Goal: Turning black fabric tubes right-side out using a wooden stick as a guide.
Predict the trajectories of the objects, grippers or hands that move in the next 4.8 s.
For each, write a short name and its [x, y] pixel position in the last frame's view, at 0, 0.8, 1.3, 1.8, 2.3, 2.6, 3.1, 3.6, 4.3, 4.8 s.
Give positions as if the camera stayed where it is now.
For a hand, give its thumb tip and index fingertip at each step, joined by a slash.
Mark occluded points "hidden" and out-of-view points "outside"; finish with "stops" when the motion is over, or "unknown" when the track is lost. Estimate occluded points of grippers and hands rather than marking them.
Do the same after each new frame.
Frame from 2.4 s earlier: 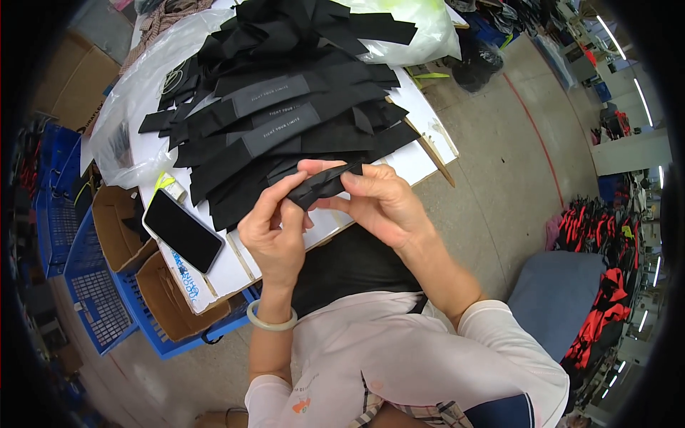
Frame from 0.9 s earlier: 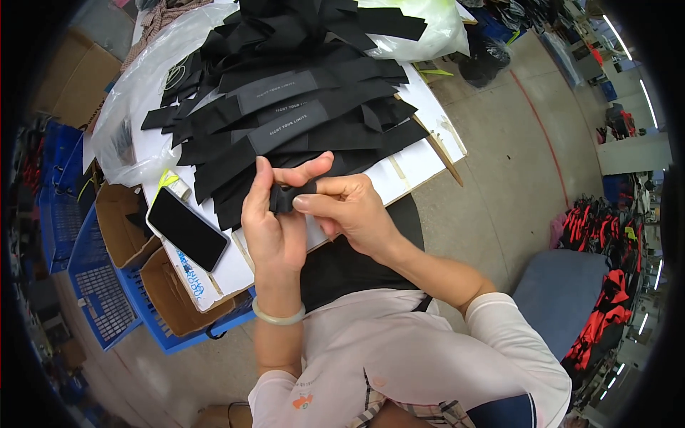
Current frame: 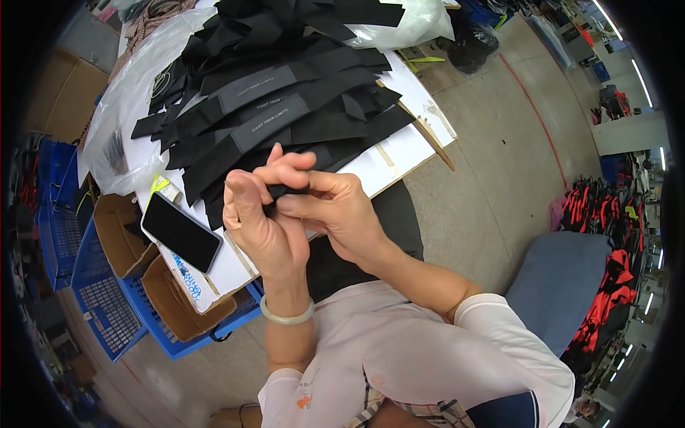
black fabric tube with printed text: [280, 196] [281, 200] [262, 200] [275, 193] [282, 222] [299, 214] [292, 224] [264, 193] [250, 146] [283, 111]
left hand: [218, 182]/[259, 197] [222, 169]/[263, 200] [213, 174]/[258, 192] [211, 184]/[261, 199] [240, 199]/[278, 221] [247, 188]/[293, 218] [248, 179]/[288, 216] [296, 179]/[320, 213] [272, 129]/[307, 139] [265, 97]/[321, 97]
right hand: [287, 205]/[292, 212] [298, 197]/[298, 203] [286, 217]/[283, 219] [283, 197]/[284, 197] [308, 225]/[299, 233] [315, 220]/[314, 214] [341, 289]/[294, 237] [304, 231]/[291, 221] [320, 211]/[291, 180] [445, 162]/[446, 158]

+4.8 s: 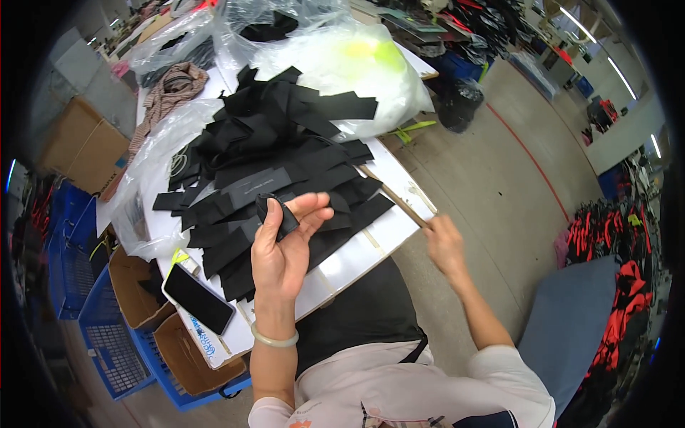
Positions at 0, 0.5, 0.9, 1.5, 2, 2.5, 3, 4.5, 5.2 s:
black fabric tube with printed text: [278, 214] [248, 205] [243, 212] [257, 173] [185, 224] [171, 231] [163, 245] [219, 225] [247, 218]
wooden stick: [398, 201] [372, 242] [354, 248] [324, 256] [304, 240] [296, 260] [281, 259] [285, 232] [404, 198]
left hand: [264, 202]/[306, 202] [228, 189]/[248, 204] [228, 200]/[258, 205] [271, 202]/[296, 240] [164, 197]/[204, 205] [172, 207]/[207, 249] [155, 234]/[198, 247] [220, 217]/[250, 207] [242, 206]/[268, 178]
right hand: [428, 234]/[429, 229] [452, 283]/[446, 275] [427, 279]/[421, 269] [377, 299]/[368, 284] [386, 278]/[373, 264] [371, 293]/[356, 281] [350, 302]/[336, 291] [358, 269]/[348, 253] [450, 237]/[447, 224]

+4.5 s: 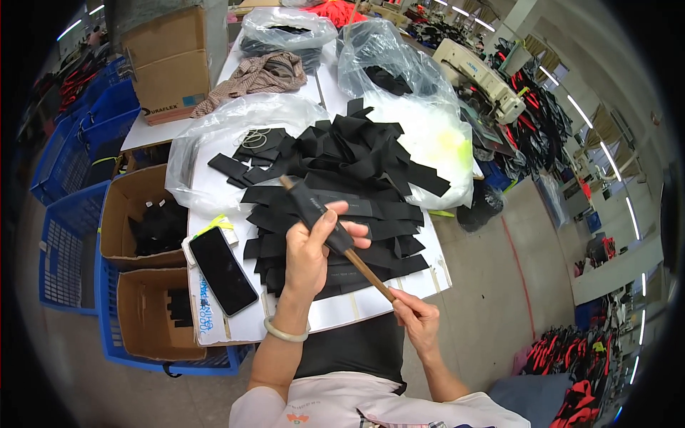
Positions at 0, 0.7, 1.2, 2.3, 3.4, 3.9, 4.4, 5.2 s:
black fabric tube with printed text: [320, 217] [337, 224] [393, 286] [371, 288] [374, 266] [386, 274] [365, 247] [378, 160]
wooden stick: [348, 251] [432, 266] [438, 239] [432, 225] [440, 236] stops
left hand: [331, 212]/[352, 217] [339, 213]/[364, 202] [400, 277]/[423, 285] [380, 282]/[383, 280] [379, 282]/[384, 292] [389, 292]/[397, 290] [379, 240]/[384, 244] [394, 168]/[396, 174]
right hand: [396, 304]/[392, 289] [454, 309]/[456, 298] [430, 267]/[427, 254] [444, 238]/[444, 232] [373, 249]/[377, 252] [380, 246]/[392, 252] [391, 164]/[401, 167] [505, 192]/[508, 191]

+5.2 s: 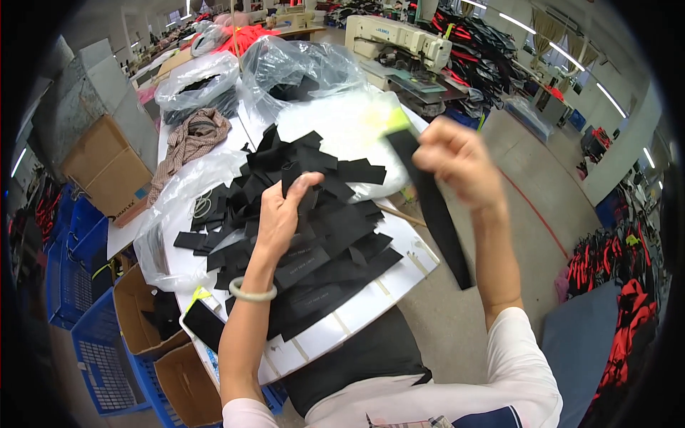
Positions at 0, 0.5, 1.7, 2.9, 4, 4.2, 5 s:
black fabric tube with printed text: [292, 180] [324, 288] [286, 313] [313, 302] [365, 321] [370, 324] [364, 312]
long black fabric strap: [431, 203] [360, 295] [338, 330] [342, 333] [373, 312] [381, 302] [362, 305]
left hand: [309, 181]/[319, 183] [340, 290]/[341, 289] [288, 299]/[290, 299] [331, 291]/[337, 305] [379, 312]/[360, 315] [385, 316]/[374, 318] [375, 300]/[392, 310]
right hand: [424, 155]/[430, 150] [357, 306]/[361, 287] [339, 348]/[330, 326] [366, 342]/[356, 313] [377, 314]/[378, 309] [377, 307]/[376, 274] [346, 289]/[359, 285]

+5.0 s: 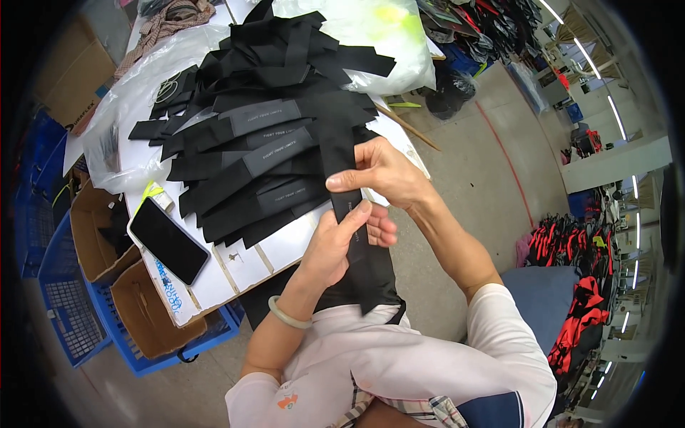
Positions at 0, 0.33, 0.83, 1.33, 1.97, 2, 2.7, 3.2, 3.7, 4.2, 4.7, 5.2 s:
black fabric tube with printed text: [350, 217] [349, 190] [312, 160] hidden hidden hidden hidden hidden hidden hidden hidden hidden
long black fabric strap: [349, 209] [348, 185] [304, 161] [294, 169] hidden hidden hidden hidden hidden hidden hidden hidden
plain black inside-out fabric tube: hidden hidden hidden hidden [169, 97] [164, 97] [264, 152] [291, 153] [309, 161] [361, 195] [348, 230] [201, 103]
left hand: [366, 204]/[383, 219] [364, 210]/[374, 219] [346, 184]/[355, 195] [305, 158]/[285, 133] [313, 161]/[292, 138] [309, 161]/[287, 138] [253, 156]/[256, 165] [282, 161]/[284, 164] [305, 174]/[303, 172] [187, 118]/[177, 84] [211, 110]/[206, 84] [220, 109]/[215, 82]
right hand: [333, 185]/[348, 183] [323, 152]/[357, 157] [309, 162]/[302, 158] [259, 89]/[251, 81] [166, 94]/[169, 87] [163, 91]/[167, 85] [314, 182]/[306, 142] [333, 174]/[331, 143] [361, 165]/[354, 146] [391, 184]/[384, 172] [377, 208]/[360, 202] [200, 96]/[204, 89]

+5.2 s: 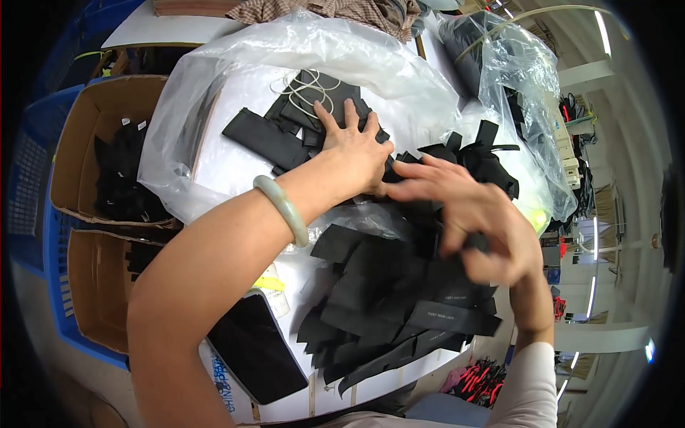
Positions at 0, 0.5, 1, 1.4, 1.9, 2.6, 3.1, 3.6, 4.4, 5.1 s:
black fabric tube with printed text: hidden [403, 362] [403, 362] [403, 362] [403, 362] [374, 384] hidden hidden [427, 382] [427, 382]
long black fabric strap: hidden [382, 342] [382, 342] [382, 342] [382, 342] [356, 376] [384, 348] [413, 360] [410, 377] [410, 377]
plain black inside-out fabric tube: [455, 262] [442, 254] [442, 256] [420, 260] [475, 300] [385, 412] [409, 370] [409, 369] [448, 362] [470, 322]
pile of short black fabric tubes: [310, 128] [313, 139] [311, 138] [302, 138] [309, 135] [355, 156] stops
left hand: [377, 191]/[386, 146] [385, 181]/[375, 130] [369, 178]/[363, 128] [361, 172]/[355, 129] [283, 203]/[307, 120] [362, 398]/[384, 372] [406, 353]/[410, 348] [417, 340]/[441, 323] [397, 372]/[407, 364] [382, 372]/[376, 366]
right hand: [466, 260]/[469, 248] [475, 233]/[468, 230] [468, 237]/[465, 231] [457, 232]/[454, 227] [494, 291]/[487, 287] [406, 407]/[400, 408] [430, 365]/[424, 364] [429, 366]/[425, 364] [458, 363]/[456, 361] [470, 338]/[472, 335]

